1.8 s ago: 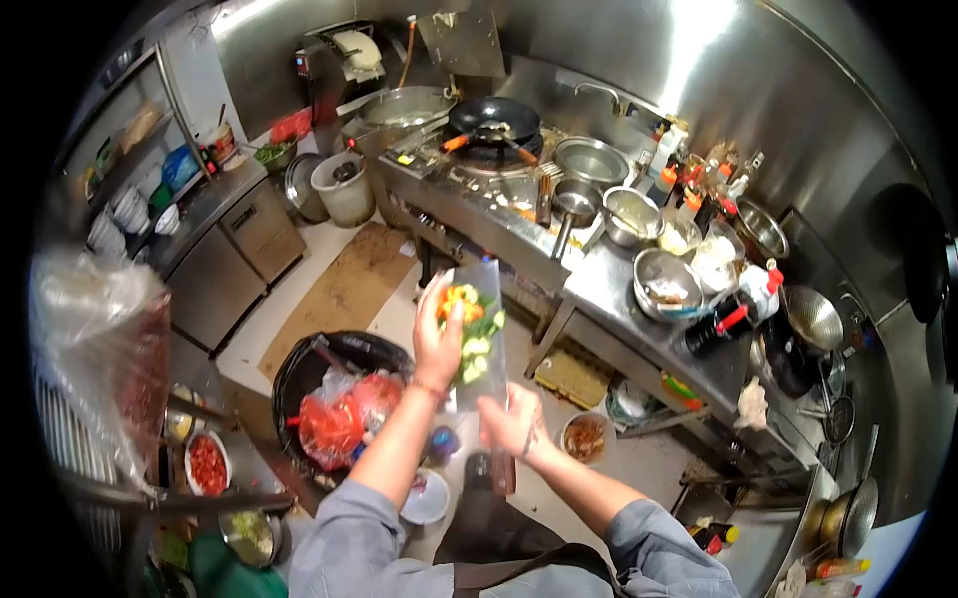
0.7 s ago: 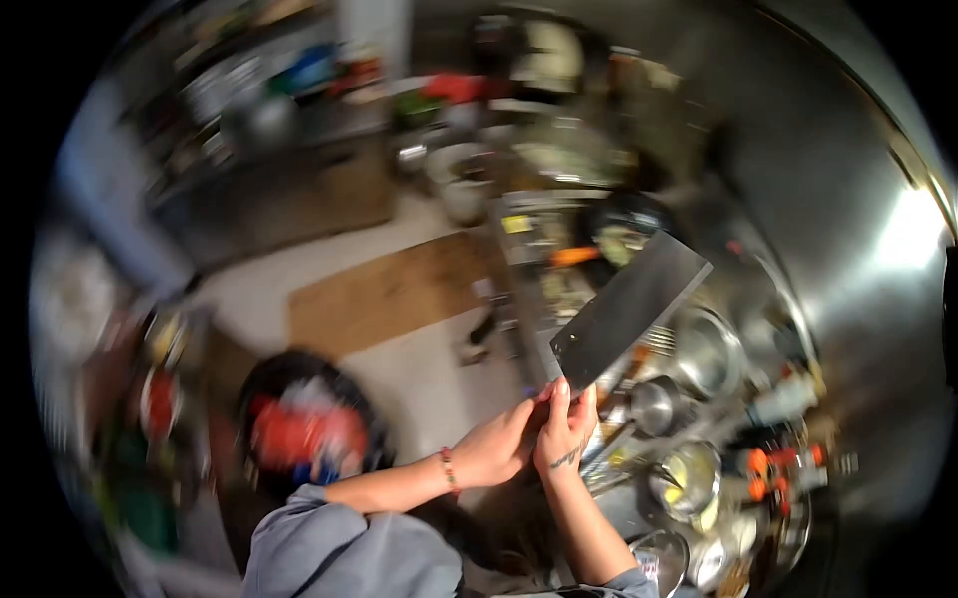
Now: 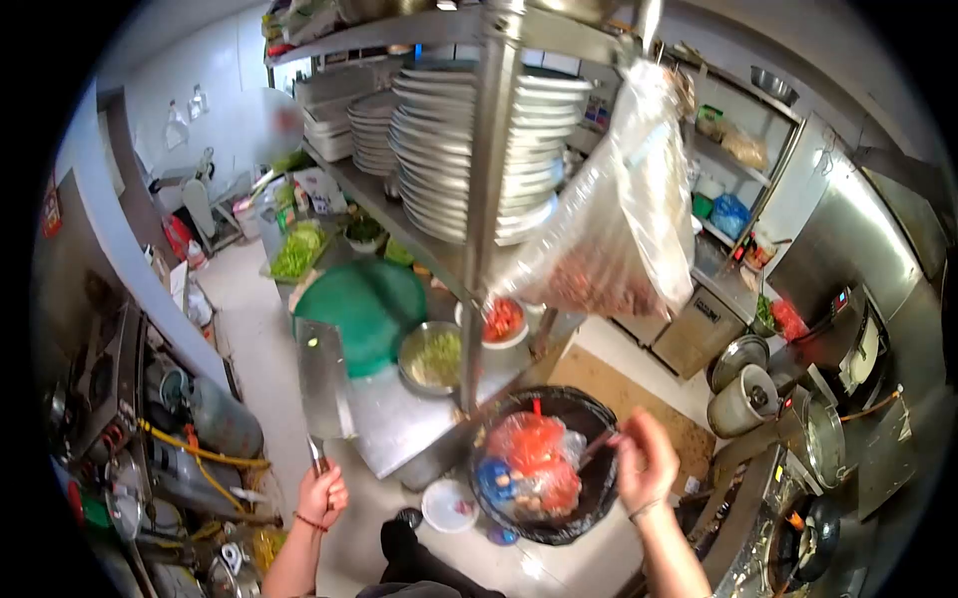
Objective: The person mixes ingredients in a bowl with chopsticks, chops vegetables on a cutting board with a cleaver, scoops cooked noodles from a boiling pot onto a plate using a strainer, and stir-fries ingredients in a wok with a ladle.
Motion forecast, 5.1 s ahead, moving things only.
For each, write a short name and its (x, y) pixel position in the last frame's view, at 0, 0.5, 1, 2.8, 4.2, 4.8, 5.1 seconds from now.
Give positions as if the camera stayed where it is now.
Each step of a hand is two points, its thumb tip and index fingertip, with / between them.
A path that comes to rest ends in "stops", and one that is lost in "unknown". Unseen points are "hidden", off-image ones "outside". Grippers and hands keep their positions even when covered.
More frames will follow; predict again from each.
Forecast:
steel cleaver: (322, 386) (341, 313) (337, 309) hidden hidden hidden hidden
left hand: (339, 472)/(331, 469) (339, 349)/(338, 357) (318, 341)/(314, 346) outside unknown
right hand: (624, 443)/(631, 417) (269, 54)/(272, 37) outside unknown

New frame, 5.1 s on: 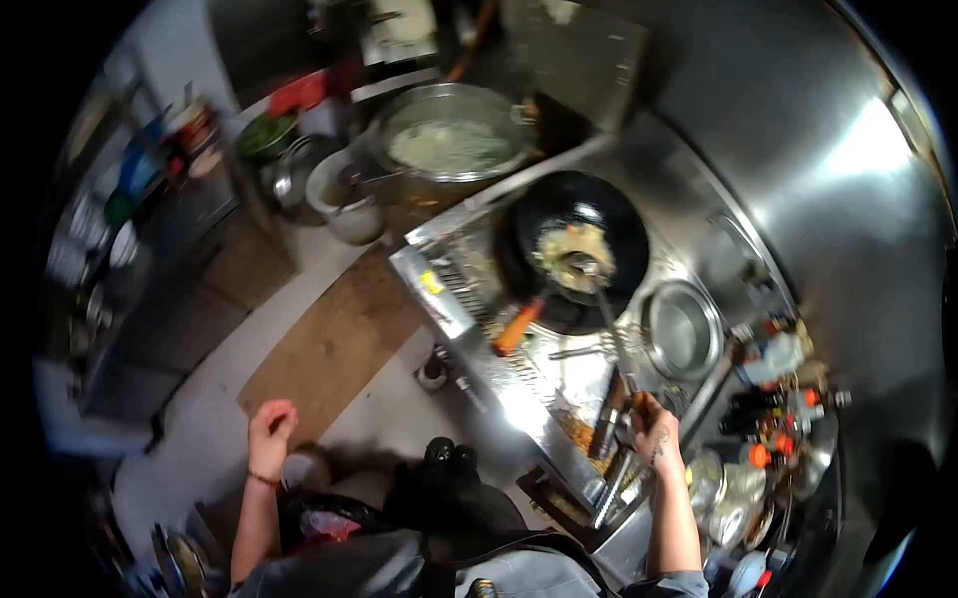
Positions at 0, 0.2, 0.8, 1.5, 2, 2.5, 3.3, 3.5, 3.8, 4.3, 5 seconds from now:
long wok ladle with wooden grip: (608, 318) (620, 293) hidden hidden hidden (589, 286) stops
white plate with blue pattern: hidden hidden (103, 170) (103, 170) (108, 169) (145, 187) (167, 205) stops
large wire mesh strainer: hidden hidden hidden hidden hidden (373, 176) (373, 176) (362, 178) (346, 201) (346, 188) (351, 137)
deep steel dipper ladle: hidden hidden (355, 174) (355, 174) (355, 174) (355, 174) (355, 174) (355, 173) (343, 173) (336, 186) (323, 167)
left hand: (295, 418)/(294, 407) (279, 430)/(277, 419) (94, 347)/(91, 342) unknown
right hand: (640, 414)/(644, 396) (627, 384)/(635, 366) (326, 177)/(322, 149) unknown

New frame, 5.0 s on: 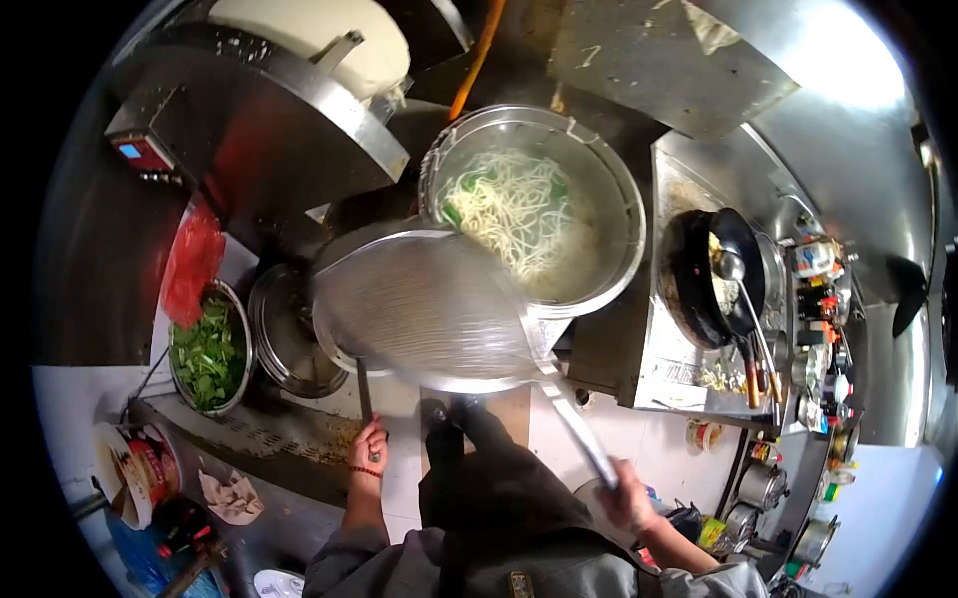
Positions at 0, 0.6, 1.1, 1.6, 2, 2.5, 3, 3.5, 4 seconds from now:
large wire mesh strainer: (431, 309) (556, 261) (527, 214) (538, 174) (562, 181) (576, 209) (602, 184) (612, 208) (559, 187)
deep steel dipper ladle: (356, 341) (330, 323) (352, 301) (400, 258) (456, 215) (480, 160) (511, 196) (524, 204) (515, 170)
cooked noodles with greens: (509, 209) (509, 209) (517, 193) (522, 183) (539, 185) (561, 214) (586, 191) (523, 207) (509, 175)
left hand: (369, 423)/(374, 416) (370, 468)/(372, 446) (404, 466)/(406, 440) (453, 467)/(443, 432) (463, 419)/(462, 385) (464, 312)/(470, 286) (497, 309)/(490, 289) (507, 307)/(506, 293) (499, 286)/(496, 270)
right hand: (601, 487)/(611, 456) (616, 320)/(625, 324) (593, 290)/(583, 291) (582, 290)/(585, 289) (601, 313)/(601, 310) (611, 353)/(607, 350) (672, 383)/(672, 371) (634, 324)/(639, 320) (600, 308)/(594, 306)

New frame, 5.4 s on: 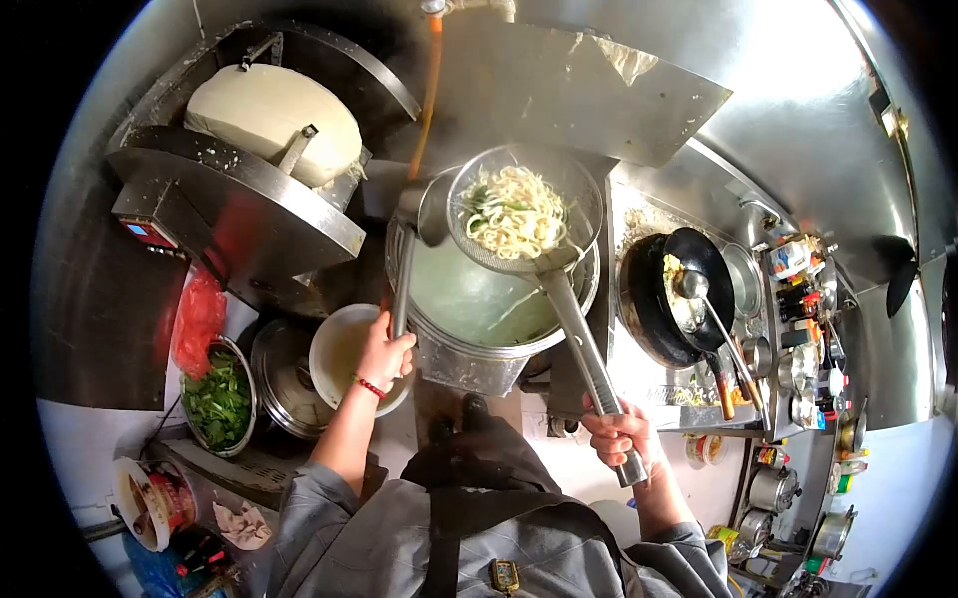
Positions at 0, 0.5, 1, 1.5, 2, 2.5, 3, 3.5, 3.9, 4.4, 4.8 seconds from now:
large wire mesh strainer: (524, 209) (520, 213) (526, 264) (599, 168) (521, 260) (526, 325) (534, 364) (518, 404) (510, 453) outside outside
deep steel dipper ladle: (434, 206) (449, 235) (434, 210) (390, 116) (480, 121) (468, 209) (485, 199) (452, 219) (387, 325) (233, 533) (234, 567)
cooked noodles with greens: (513, 212) (509, 215) (519, 261) (604, 136) (525, 231) (514, 305) (515, 315) (513, 338) (512, 381) (292, 586) outside
left hand: (413, 337)/(408, 320) (457, 345)/(451, 337) (405, 341)/(396, 318) (371, 262)/(376, 191) (385, 355)/(381, 305) (409, 398)/(417, 350) (468, 418)/(471, 379) (457, 517)/(447, 486) outside outside outside
right hand: (609, 418)/(594, 405) (595, 418)/(576, 401) (578, 431)/(560, 420) (696, 475)/(672, 435) (607, 471)/(582, 452) (599, 477)/(580, 469) (605, 462)/(588, 460) (594, 455)/(578, 465) (584, 475)/(581, 476) outside outside

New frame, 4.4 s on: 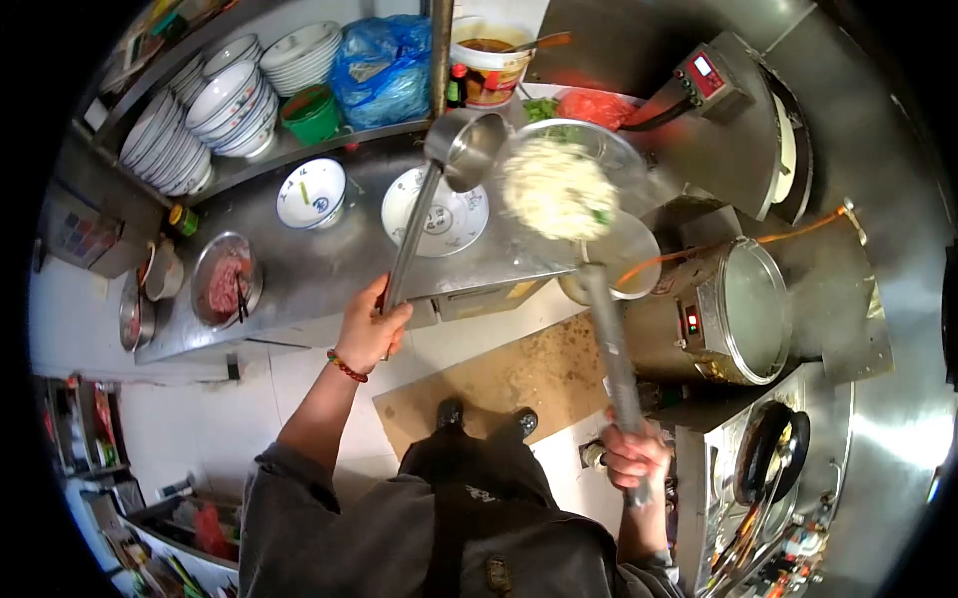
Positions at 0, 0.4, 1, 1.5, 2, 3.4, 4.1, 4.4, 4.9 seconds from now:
large wire mesh strainer: (570, 188) (487, 150) (476, 156) (621, 156) (767, 328) (722, 201) (511, 141) (663, 199) (595, 229)
deep steel dipper ladle: (465, 147) (403, 147) (425, 139) (372, 118) (582, 177) (628, 253) stops
cooked noodles with greens: (558, 188) (439, 185) (438, 209) stops
metal splash guard panel: (853, 299) (853, 299) (853, 299) (853, 299) (853, 299) (853, 299) (853, 299) (853, 299) (857, 275)
left hand: (412, 310)/(411, 289) (395, 291)/(389, 282) (383, 343)/(372, 306) (379, 307)/(391, 281) (628, 294)/(623, 276) (415, 412)/(419, 401) (411, 420)/(408, 411) (446, 384)/(442, 376) (627, 289)/(614, 285)
right hand: (636, 439)/(616, 415) (493, 392)/(500, 369) (489, 414)/(500, 397) (653, 406)/(638, 381) (751, 391)/(754, 393) (715, 389)/(703, 380) (616, 372)/(612, 354) (689, 333)/(687, 323) (824, 270)/(835, 264)

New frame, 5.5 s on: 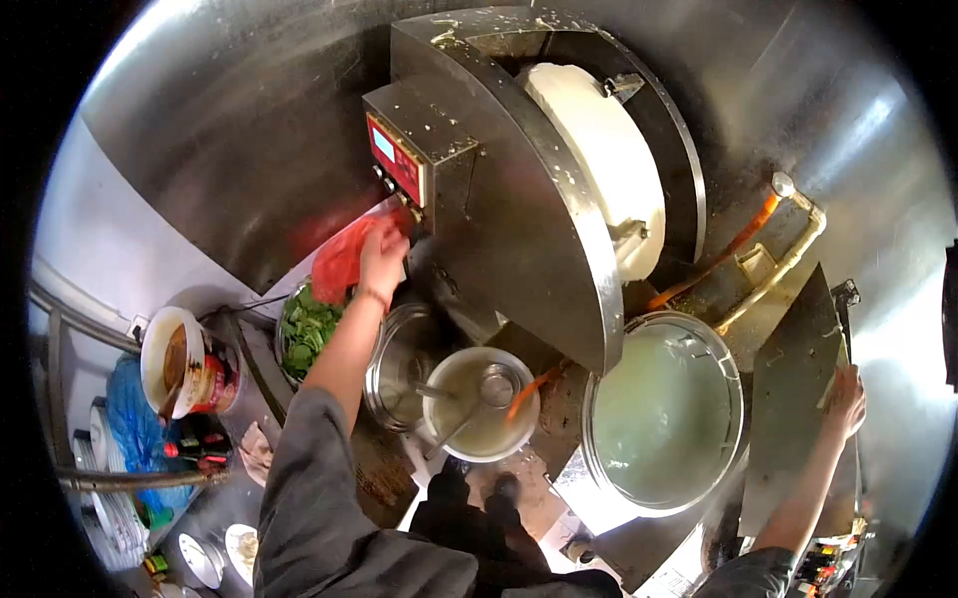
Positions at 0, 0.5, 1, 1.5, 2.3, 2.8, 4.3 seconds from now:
metal splash guard panel: (796, 404) (792, 428) stops
left hand: (400, 241)/(389, 217) (385, 198)/(362, 179) (467, 506)/(477, 484) outside outside outside (768, 527)/(784, 533)
right hand: (844, 371)/(846, 380) (622, 505)/(635, 476) outside outside outside outside outside

